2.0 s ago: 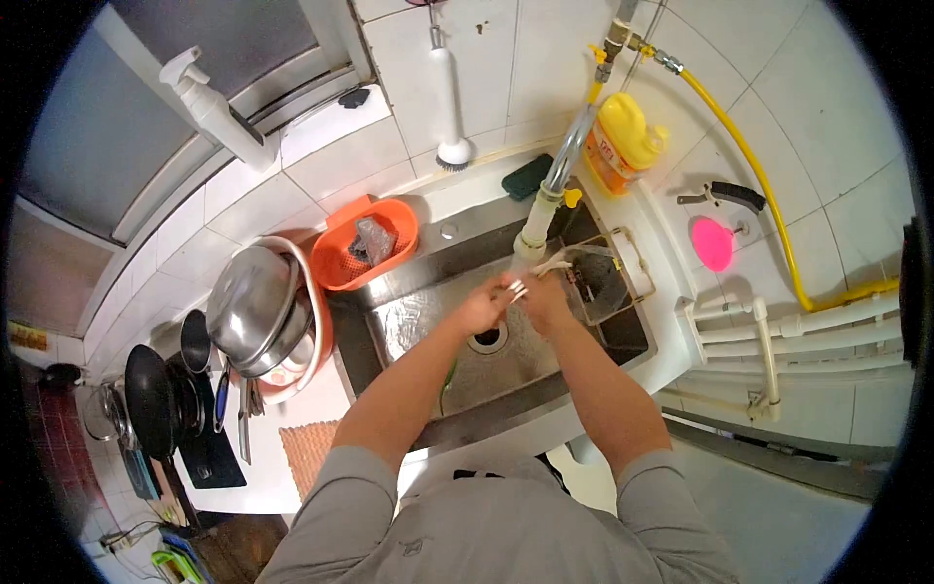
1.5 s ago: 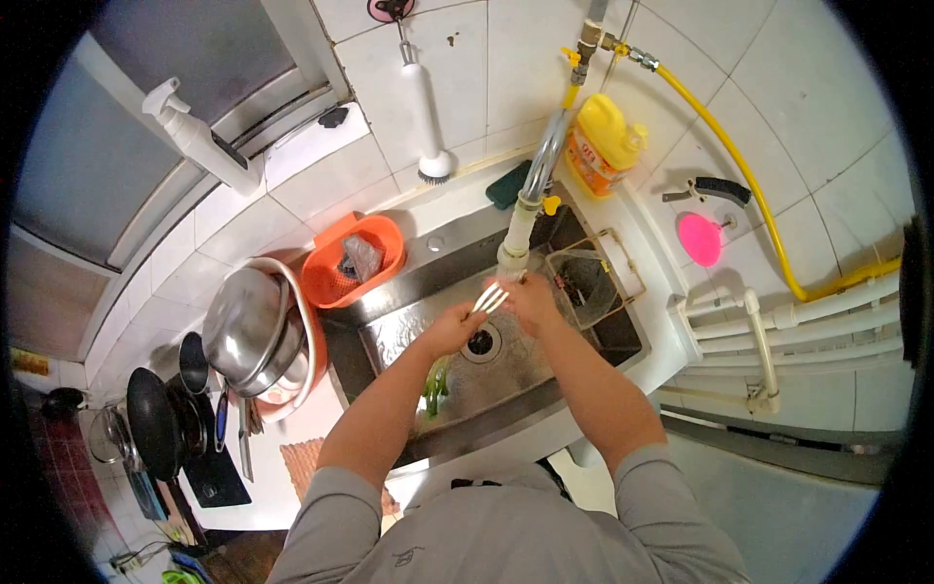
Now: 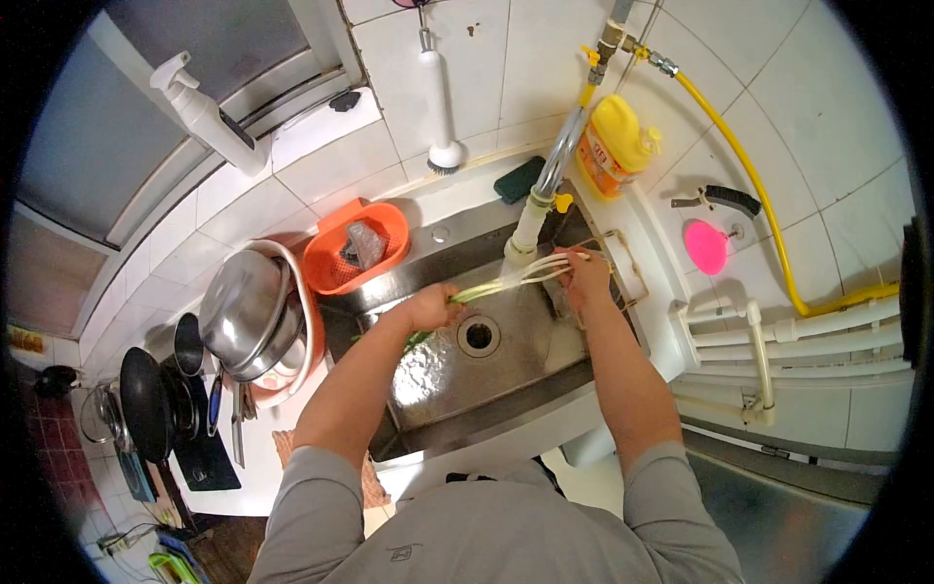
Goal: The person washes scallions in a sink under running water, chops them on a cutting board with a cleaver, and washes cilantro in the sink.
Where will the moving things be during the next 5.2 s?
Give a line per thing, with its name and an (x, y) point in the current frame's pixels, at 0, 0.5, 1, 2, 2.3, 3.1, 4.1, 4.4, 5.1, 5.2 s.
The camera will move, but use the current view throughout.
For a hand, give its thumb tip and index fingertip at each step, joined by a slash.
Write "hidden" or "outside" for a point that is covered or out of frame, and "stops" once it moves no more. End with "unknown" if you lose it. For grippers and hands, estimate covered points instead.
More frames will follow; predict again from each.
bunch of scallions: (474, 292) (472, 262) (446, 259) (456, 291) (474, 326) (456, 354) (467, 427) (462, 425) (491, 553) (501, 583)
left hand: (464, 308)/(457, 310) (465, 274)/(458, 273) (451, 268)/(440, 275) (448, 308)/(444, 310) (466, 346)/(463, 343) (418, 376)/(418, 366) (453, 423)/(456, 419) (443, 389)/(442, 385) (464, 552)/(467, 546) outside
right hand: (571, 249)/(570, 248) (571, 225)/(572, 222) (542, 219)/(536, 215) (557, 246)/(547, 241) (502, 306)/(487, 302) (519, 392)/(517, 388) (513, 569)/(514, 558) (481, 569)/(480, 563) outside outside

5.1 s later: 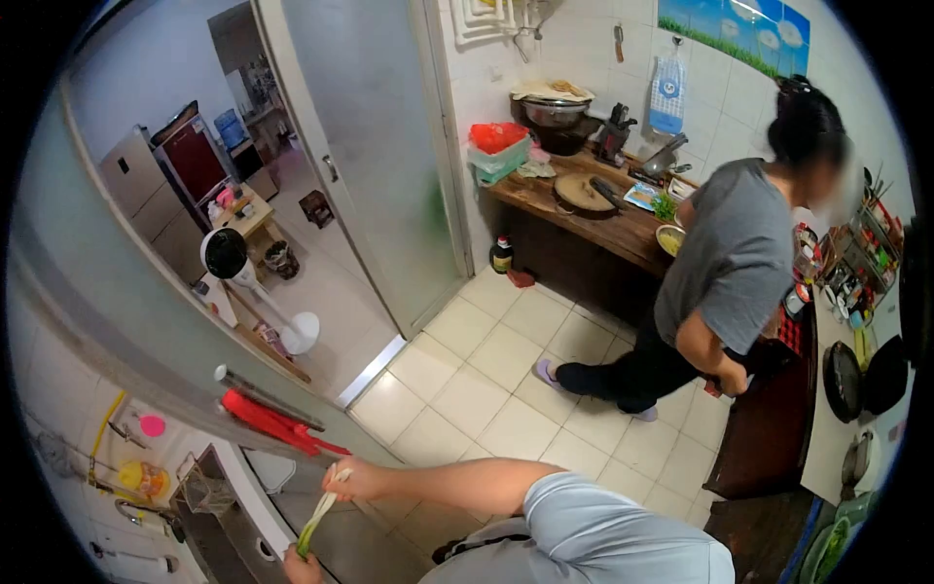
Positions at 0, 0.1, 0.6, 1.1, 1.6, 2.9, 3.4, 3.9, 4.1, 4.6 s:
bunch of scallions: (311, 529) (342, 509) (497, 320) (552, 237) (571, 210) (571, 198) stops
green checked dishcloth: (537, 169) (537, 169) (537, 169) (537, 169) (537, 169) (554, 166) (564, 145) (612, 168) (615, 181) (555, 177)
left hand: (307, 551)/(303, 550) (341, 544)/(338, 542) (477, 330)/(470, 325) (527, 218)/(523, 214) (551, 181)/(553, 178) (560, 157)/(551, 157) (564, 139)/(559, 138) (548, 168)/(546, 168) (549, 162)/(546, 157) (545, 157)/(541, 155)
right hand: (327, 486)/(328, 491) (366, 455)/(365, 460) (576, 275)/(570, 278) (611, 218)/(609, 221) (617, 203)/(614, 206) (586, 161)/(583, 168) (586, 149)/(582, 157) (615, 162)/(616, 162) (609, 185)/(615, 182) (560, 171)/(558, 172)

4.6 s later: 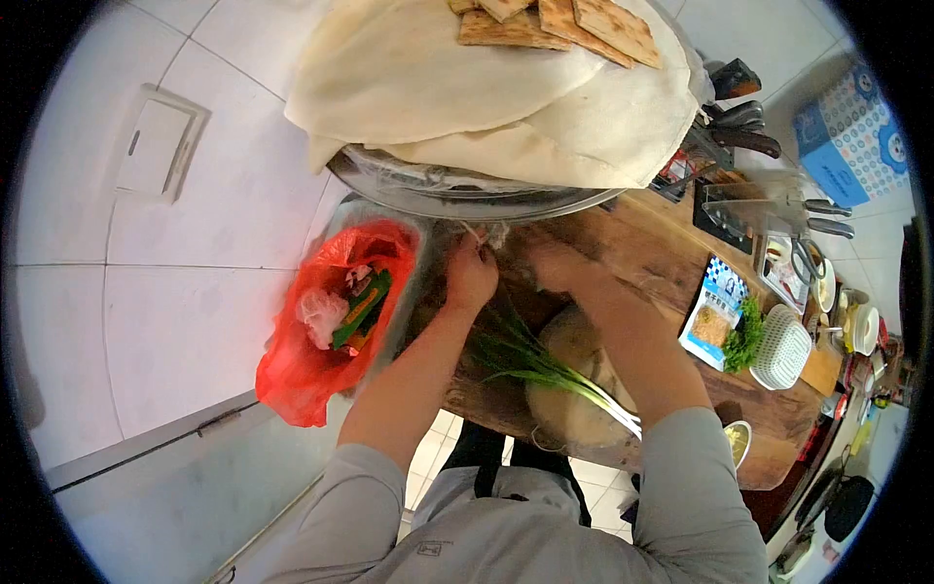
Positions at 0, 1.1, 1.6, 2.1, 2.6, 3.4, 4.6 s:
bunch of scallions: (558, 375) (558, 375) (558, 375) (558, 375) (558, 375) (567, 380) (568, 360)
green checked dishcloth: (520, 260) (444, 413) (491, 369) (547, 314) (580, 306) (599, 215) (599, 215)
cleaver with patterned blade: (644, 360) (644, 360) (644, 360) (644, 360) (644, 360) (638, 355) (604, 383)
clear plastic bag with pink contents: (479, 234) (468, 215) stops
left hand: (487, 252)/(476, 229) (496, 287)/(488, 286) (570, 368)/(573, 339) (543, 289)/(554, 292) (580, 314)/(573, 282) (567, 391)/(573, 382) (566, 380)/(563, 359)
right hand: (535, 273)/(527, 255) (437, 418)/(439, 408) (598, 367)/(547, 337) (579, 404)/(555, 361) (607, 347)/(606, 335) (644, 409)/(658, 396) (621, 437)/(621, 427)

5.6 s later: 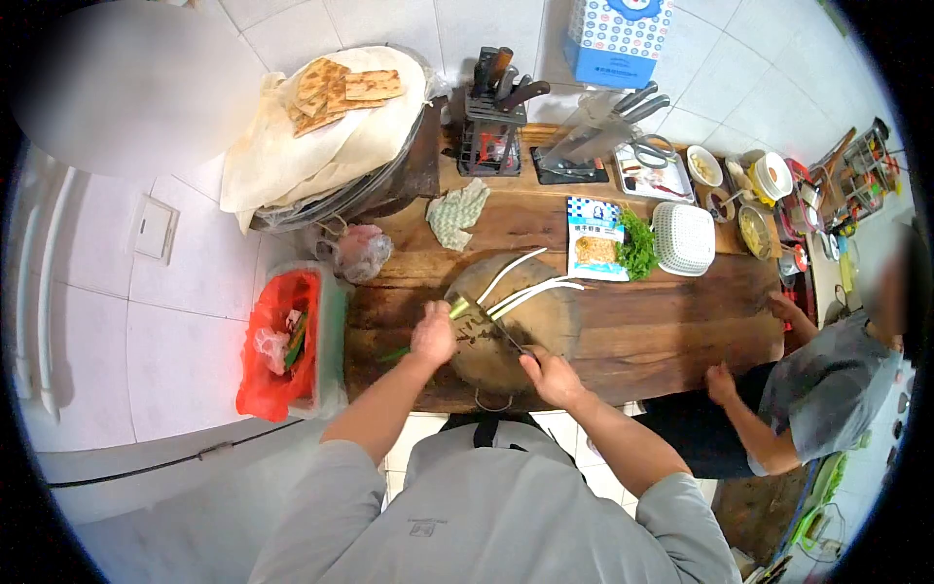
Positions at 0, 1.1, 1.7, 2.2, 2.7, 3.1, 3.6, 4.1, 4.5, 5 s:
bunch of scallions: (452, 312) (483, 289) (505, 299) (505, 306) (479, 308) stops
cleaver with patterned blade: (495, 326) (498, 345) stops
white scallion stalks: (522, 288) (522, 275) (569, 292) (555, 288) (602, 269) (682, 211) (666, 155) (645, 158) stops
left hand: (445, 325)/(444, 313) (500, 291)/(493, 272) (519, 304)/(513, 289) (536, 316)/(530, 287) (587, 271)/(589, 260) (678, 210)/(673, 203) (665, 164)/(662, 150) (657, 175)/(655, 166) (675, 182)/(673, 177) (675, 192)/(671, 194)
right hand: (524, 361)/(529, 349) (534, 275)/(518, 256) (553, 288)/(552, 285) (591, 294)/(588, 295) (622, 278)/(619, 280) (703, 215)/(697, 212) (688, 161)/(683, 163) (672, 164)/(666, 158) (681, 175)/(674, 168) (686, 188)/(682, 188)

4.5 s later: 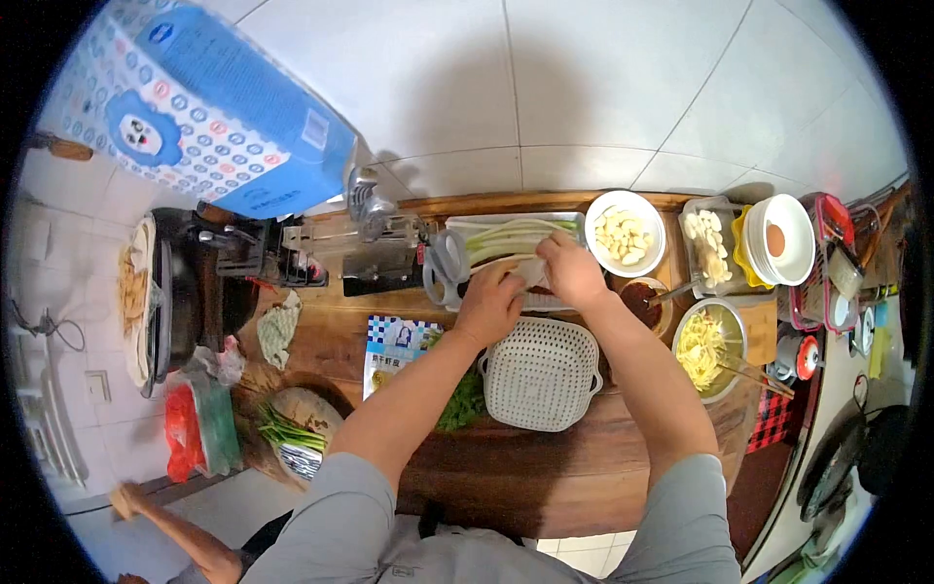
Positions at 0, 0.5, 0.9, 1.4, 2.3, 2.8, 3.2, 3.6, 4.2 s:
crumpled clear plastic wrap: (531, 273) (541, 292) (542, 292) (525, 289) (232, 426) (180, 426) (188, 421) (194, 415) (178, 436)
left hand: (519, 294)/(521, 282) (527, 306)/(529, 303) (499, 296)/(498, 289) (490, 320)/(489, 308) (224, 450)/(218, 427) (184, 442)/(185, 437) (196, 443)/(203, 441) (198, 422)/(204, 418) (182, 440)/(185, 432)
right hand: (551, 270)/(542, 255) (560, 292)/(559, 287) (576, 285)/(573, 283) (566, 282)/(564, 274) (242, 412)/(240, 407) (180, 428)/(175, 422) (186, 414)/(189, 404) (141, 396)/(142, 391) (183, 432)/(186, 425)

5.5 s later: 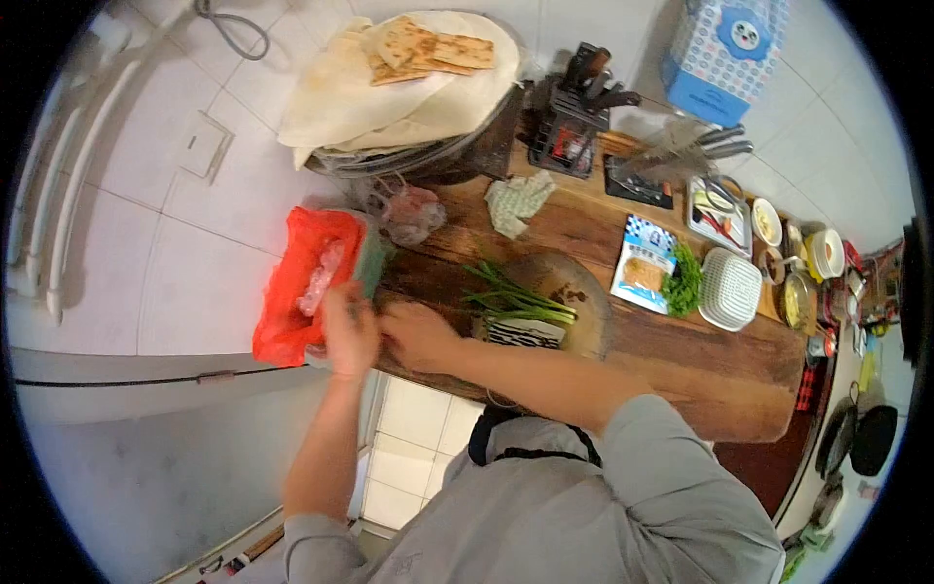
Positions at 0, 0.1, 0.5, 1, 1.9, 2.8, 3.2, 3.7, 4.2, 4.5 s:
cleaver with patterned blade: (524, 334) (524, 334) (524, 334) (527, 346) (582, 302) (571, 319) (575, 315) stops
left hand: (360, 304)/(355, 288) (439, 312)/(436, 295) (547, 322)/(551, 290) (541, 304)/(540, 288) (548, 314)/(544, 293) (553, 307)/(554, 300) (527, 284)/(524, 275) (523, 297)/(517, 281) (548, 313)/(548, 301) (550, 311)/(549, 299)
right hand: (391, 342)/(382, 329) (472, 344)/(461, 330) (592, 326)/(593, 312) (559, 377)/(561, 359) (582, 348)/(599, 335) (587, 340)/(591, 342) stops

